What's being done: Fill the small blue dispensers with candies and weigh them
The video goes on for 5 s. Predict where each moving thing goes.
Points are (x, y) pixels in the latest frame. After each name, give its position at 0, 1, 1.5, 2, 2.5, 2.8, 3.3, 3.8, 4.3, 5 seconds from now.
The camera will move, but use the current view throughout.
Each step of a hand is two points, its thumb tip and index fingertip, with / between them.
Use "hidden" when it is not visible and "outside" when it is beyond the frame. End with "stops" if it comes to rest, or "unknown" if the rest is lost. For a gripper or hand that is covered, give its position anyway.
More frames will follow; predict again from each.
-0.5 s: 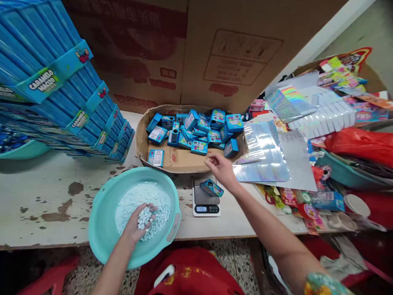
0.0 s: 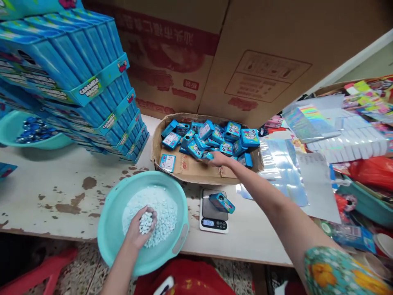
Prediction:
small blue candy dispenser: (208, 156) (160, 227) (160, 218) (161, 214) (177, 207) (177, 207) (175, 207) (163, 220) (152, 230) (153, 225)
handful of white candies: hidden hidden hidden hidden hidden hidden (167, 231) (136, 231) (137, 224) (134, 223)
left hand: (152, 208)/(151, 211) (131, 207)/(137, 213) (136, 201)/(142, 210) (143, 202)/(147, 199) (178, 220)/(178, 216) (158, 239)/(159, 237) (174, 234)/(171, 232) (137, 214)/(139, 222) (129, 209)/(132, 212) (129, 212)/(135, 219)
right hand: (207, 154)/(212, 155) (161, 232)/(157, 220) (160, 226)/(158, 213) (159, 221)/(158, 208) (173, 213)/(179, 202) (172, 211)/(178, 201) (171, 212)/(177, 202) (162, 225)/(164, 213) (149, 236)/(152, 222) (151, 232)/(153, 217)

